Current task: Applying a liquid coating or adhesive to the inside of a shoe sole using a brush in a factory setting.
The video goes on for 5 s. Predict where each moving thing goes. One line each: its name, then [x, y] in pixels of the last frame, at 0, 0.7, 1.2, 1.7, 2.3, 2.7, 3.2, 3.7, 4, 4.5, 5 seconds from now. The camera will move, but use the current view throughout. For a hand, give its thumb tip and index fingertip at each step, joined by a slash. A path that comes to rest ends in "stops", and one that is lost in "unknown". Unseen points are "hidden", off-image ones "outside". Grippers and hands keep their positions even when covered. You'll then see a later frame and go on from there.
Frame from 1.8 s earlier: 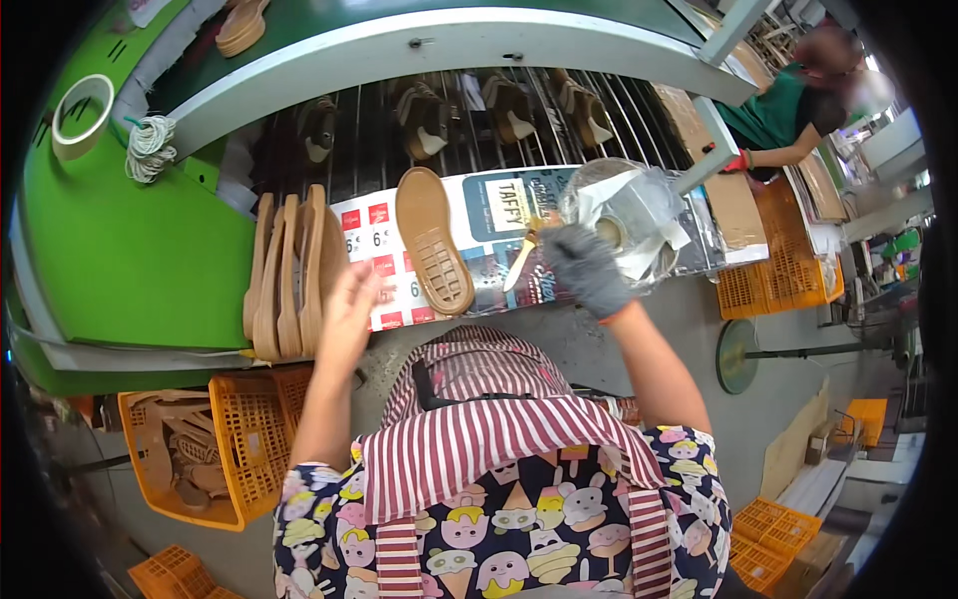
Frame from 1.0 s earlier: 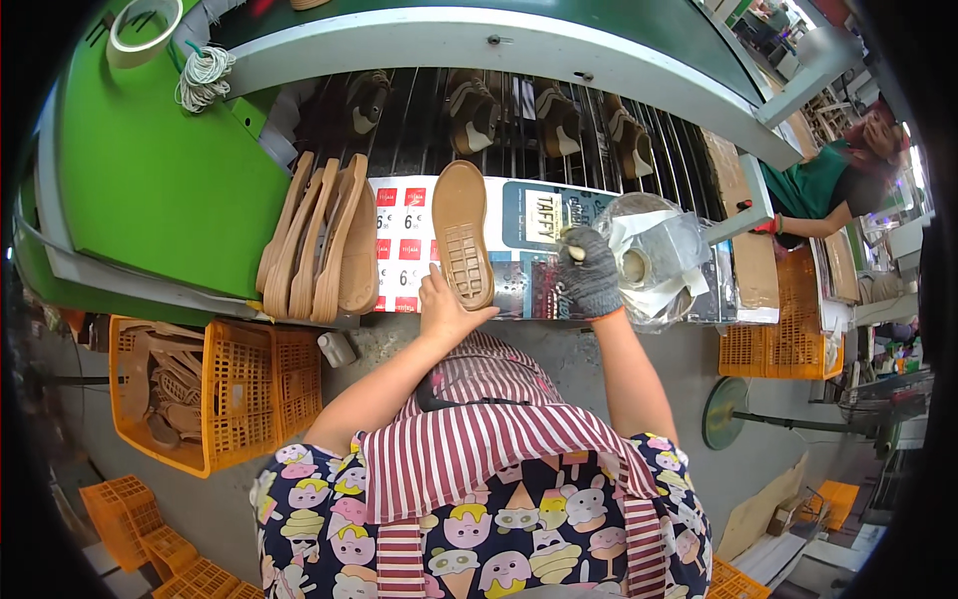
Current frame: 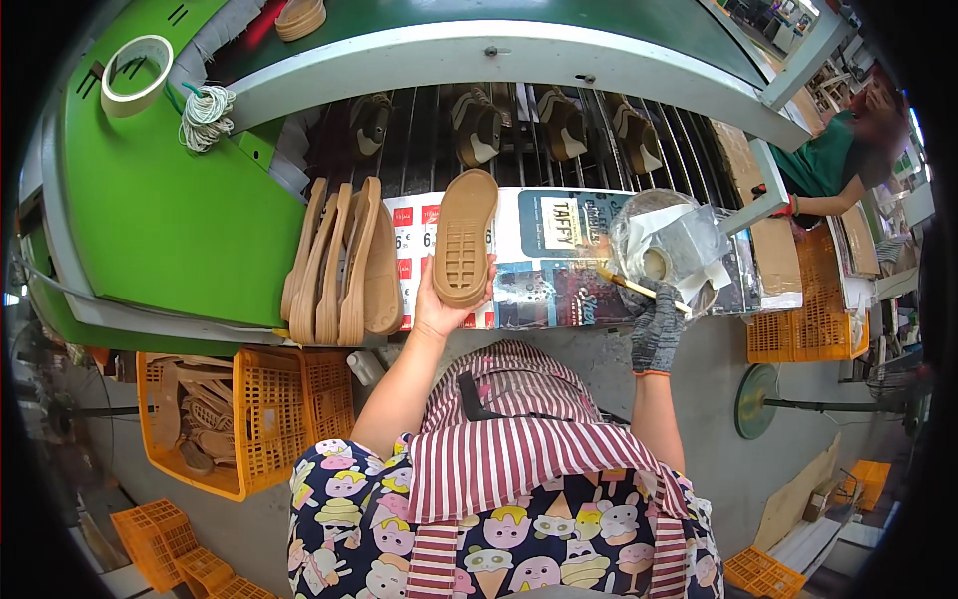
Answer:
tan rubber shoe sole: [464, 237] [481, 221] [500, 256] [526, 292] [516, 282] [534, 286] [531, 277] [532, 268] [519, 258] [535, 275] [537, 284]
white-handled glue brush: [638, 288] [634, 305] [635, 268] [641, 228] [707, 262] [670, 277] [691, 289] [610, 263] [589, 303] [636, 250] [591, 285]
left hand: [432, 255]/[474, 244] [463, 280]/[481, 247] [434, 271]/[503, 265] [441, 296]/[519, 310] [441, 290]/[500, 292] [464, 293]/[518, 292] [470, 285]/[523, 285] [474, 288]/[516, 284] [464, 281]/[508, 274] [468, 286]/[519, 283] [470, 294]/[520, 294]
right hand: [664, 287]/[655, 284] [655, 310]/[648, 298] [640, 289]/[648, 257] [642, 230]/[642, 216] [703, 259]/[703, 257] [661, 265]/[663, 269] [694, 280]/[689, 281] [602, 261]/[604, 255] [575, 308]/[578, 302] [628, 246]/[624, 237] [570, 290]/[574, 270]

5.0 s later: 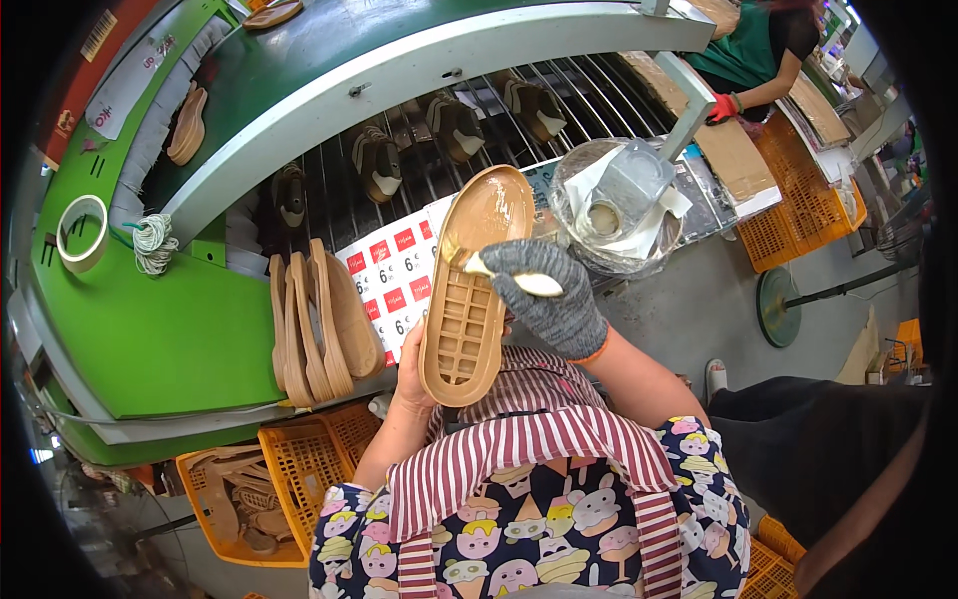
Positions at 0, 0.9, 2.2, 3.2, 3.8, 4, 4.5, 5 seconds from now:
tan rubber shoe sole: [473, 285] [480, 279] [430, 271] [451, 257] stops
white-handled glue brush: [498, 271] [575, 226] [570, 238] [503, 267] stops
grey knit work glove: hidden hidden hidden hidden hidden hidden [712, 401] [507, 252]
left hand: [420, 315]/[469, 298] [436, 330]/[465, 306] [398, 292]/[430, 275] [505, 258]/[522, 258] [565, 280]/[584, 287] [564, 280]/[583, 286] [622, 320]/[638, 292] [481, 229]/[489, 245]
right hand: [495, 281]/[491, 260] [572, 242]/[577, 213] [586, 237]/[568, 233] [782, 337]/[784, 301] [791, 387]/[793, 350] [785, 384]/[787, 349] [650, 335]/[632, 300] [678, 398]/[674, 355]

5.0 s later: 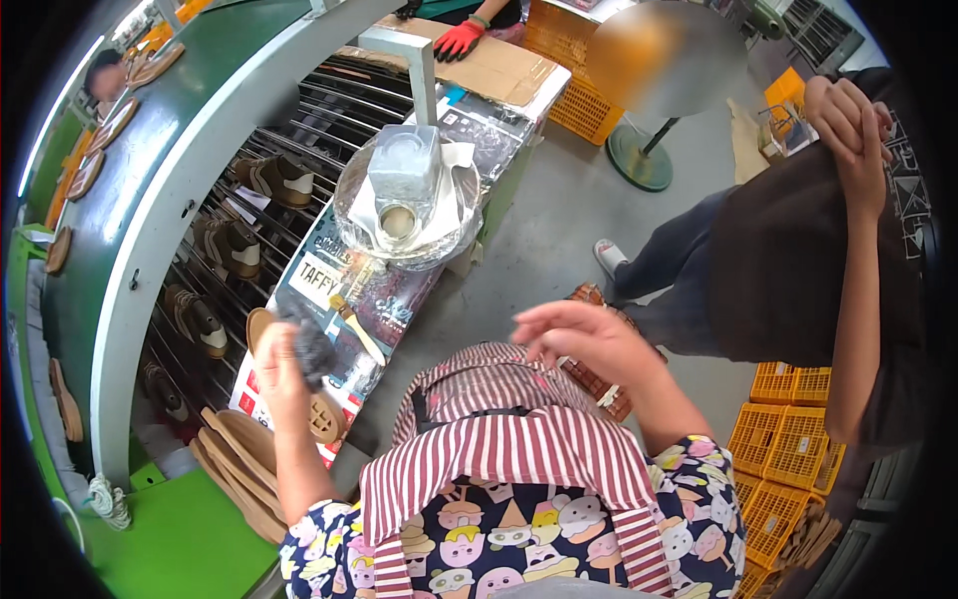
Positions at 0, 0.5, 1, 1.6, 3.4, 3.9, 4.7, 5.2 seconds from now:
tan rubber shoe sole: [304, 389] [304, 389] [304, 389] [304, 389] [262, 401] [232, 306] [219, 364] [30, 357]
white-handled glue brush: [358, 329] [358, 329] [358, 329] [358, 329] [319, 333] [361, 316] [399, 290] [388, 296]
grey knit work glove: [307, 341] [511, 210] [485, 126] [462, 112] stops
left hand: [284, 330]/[301, 336] [413, 315]/[403, 274] [382, 331]/[380, 317] [404, 319]/[404, 303] [298, 416]/[270, 421] [277, 377]/[241, 380] [290, 437]/[233, 428] [78, 360]/[55, 392]
right hand: [551, 347]/[521, 310] [527, 218]/[520, 205] [500, 150]/[506, 141] [501, 297]/[504, 301] [320, 352]/[307, 342] [364, 338]/[354, 326] [395, 318]/[380, 307] [383, 319]/[371, 310]

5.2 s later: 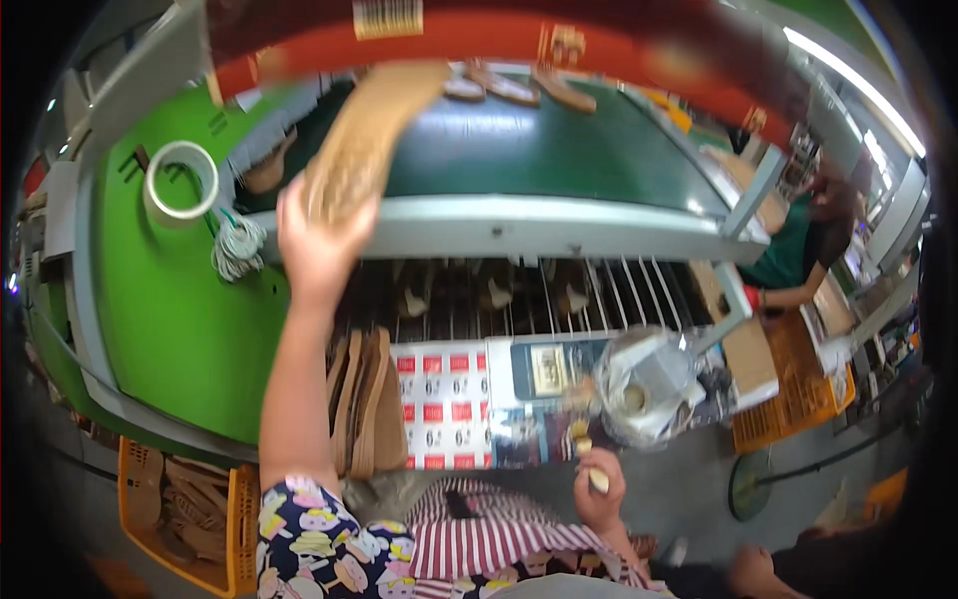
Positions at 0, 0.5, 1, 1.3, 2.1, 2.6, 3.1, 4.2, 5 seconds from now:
tan rubber shoe sole: hidden [311, 399] [311, 399] [333, 389] [467, 378] [573, 402] [652, 398] [588, 428] [567, 448]
white-handled glue brush: [588, 458] [577, 461] [555, 449] [619, 438] [650, 410] [643, 407] [642, 407] [658, 421] [585, 453]
left hand: [375, 210]/[313, 176] [340, 316]/[330, 286] [324, 398]/[314, 390] [309, 385]/[301, 383] [336, 386]/[329, 369] [477, 438]/[455, 402] [484, 424]/[495, 408] [563, 437]/[558, 380] [597, 450]/[602, 408]
right hand: [582, 471]/[588, 463] [561, 466]/[566, 455] [544, 452]/[548, 443] [614, 437]/[616, 432] [654, 410]/[653, 408] [643, 405]/[645, 405] [642, 405]/[643, 405] [677, 429]/[673, 420] [586, 461]/[596, 452]

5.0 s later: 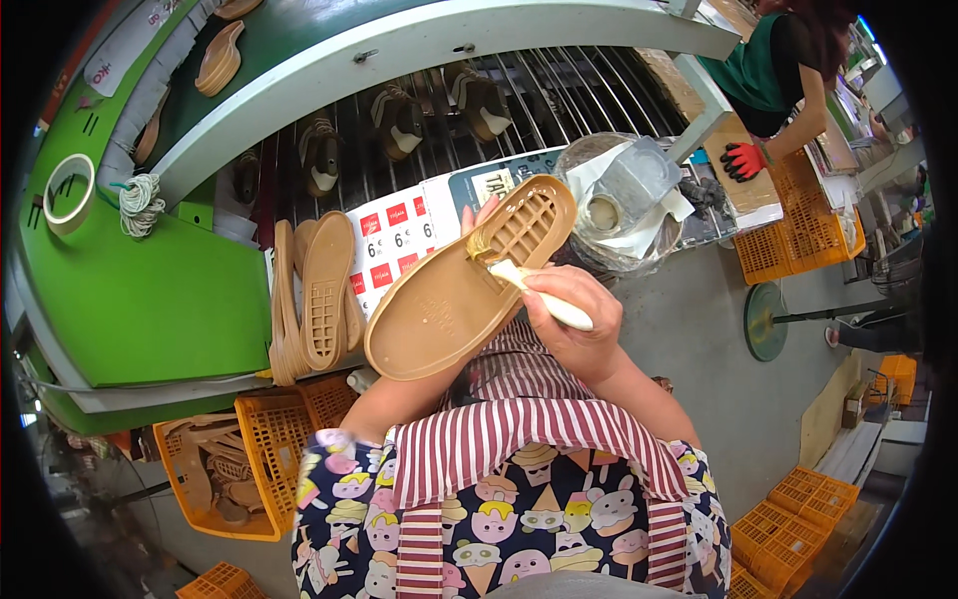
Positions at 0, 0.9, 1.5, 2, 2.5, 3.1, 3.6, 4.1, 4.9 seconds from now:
tan rubber shoe sole: [469, 279] [489, 258] [495, 276] [487, 242] [474, 236] [496, 247] [515, 253] [490, 230] [509, 277]
white-handled glue brush: [527, 285] [460, 331] [468, 284] [599, 213] [627, 221] [640, 209] [563, 215] [513, 299] [548, 274]
left hand: [553, 278]/[550, 225] [558, 246]/[556, 204] [575, 286]/[574, 241] [530, 317]/[531, 275] [429, 248]/[478, 245] [443, 249]/[497, 248] [459, 253]/[505, 253] [441, 232]/[488, 223] [464, 255]/[509, 261]
right hand: [527, 294]/[534, 281] [456, 343]/[455, 329] [475, 293]/[468, 278] [617, 217]/[607, 211] [625, 217]/[627, 219] [663, 208]/[651, 204] [571, 220]/[569, 210] [516, 311]/[519, 294] [557, 271]/[547, 265]

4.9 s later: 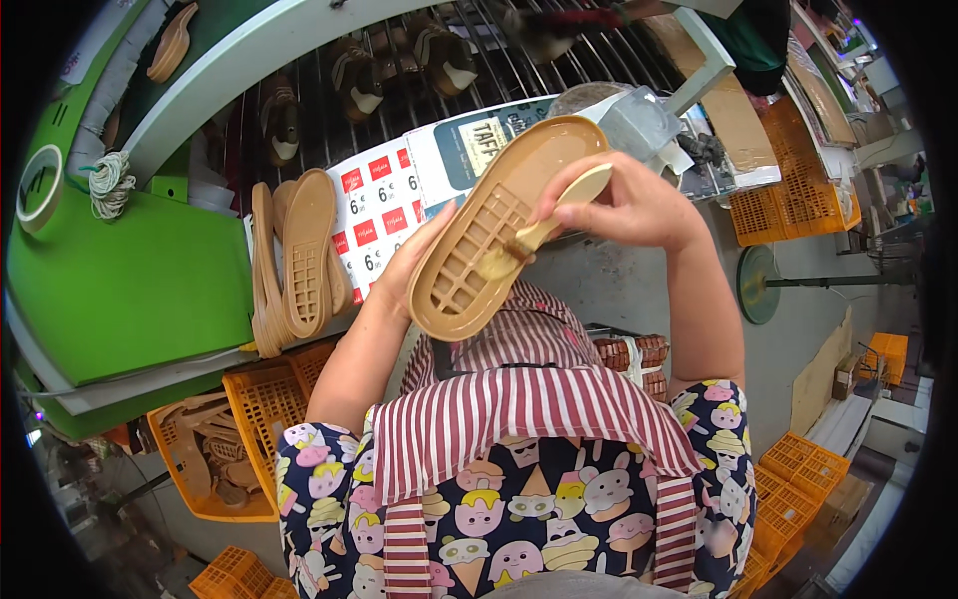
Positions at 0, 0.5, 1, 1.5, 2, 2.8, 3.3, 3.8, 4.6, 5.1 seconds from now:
tan rubber shoe sole: [501, 228] [501, 224] [460, 175] [435, 165] [415, 151] [344, 239] [371, 304] [352, 220] [415, 243] [418, 247]
white-handled glue brush: [546, 222] [593, 171] [586, 217] [546, 262] [521, 253] [559, 226] [553, 213] [556, 233] [522, 188] [550, 179]
left hand: [450, 206]/[500, 211] [442, 206]/[489, 209] [421, 186]/[465, 188] [404, 189]/[445, 177] [384, 195]/[423, 174] [459, 292]/[422, 184] [452, 267]/[431, 201] [455, 270]/[415, 184] [343, 214]/[433, 210] [338, 214]/[429, 219]
right hand: [557, 218]/[545, 213] [590, 183]/[585, 165] [595, 225]/[591, 210] [542, 273]/[547, 253] [526, 269]/[528, 251] [556, 230]/[557, 220] [556, 210]/[559, 209] [586, 225]/[572, 217] [544, 215]/[526, 193] [558, 210]/[546, 185]

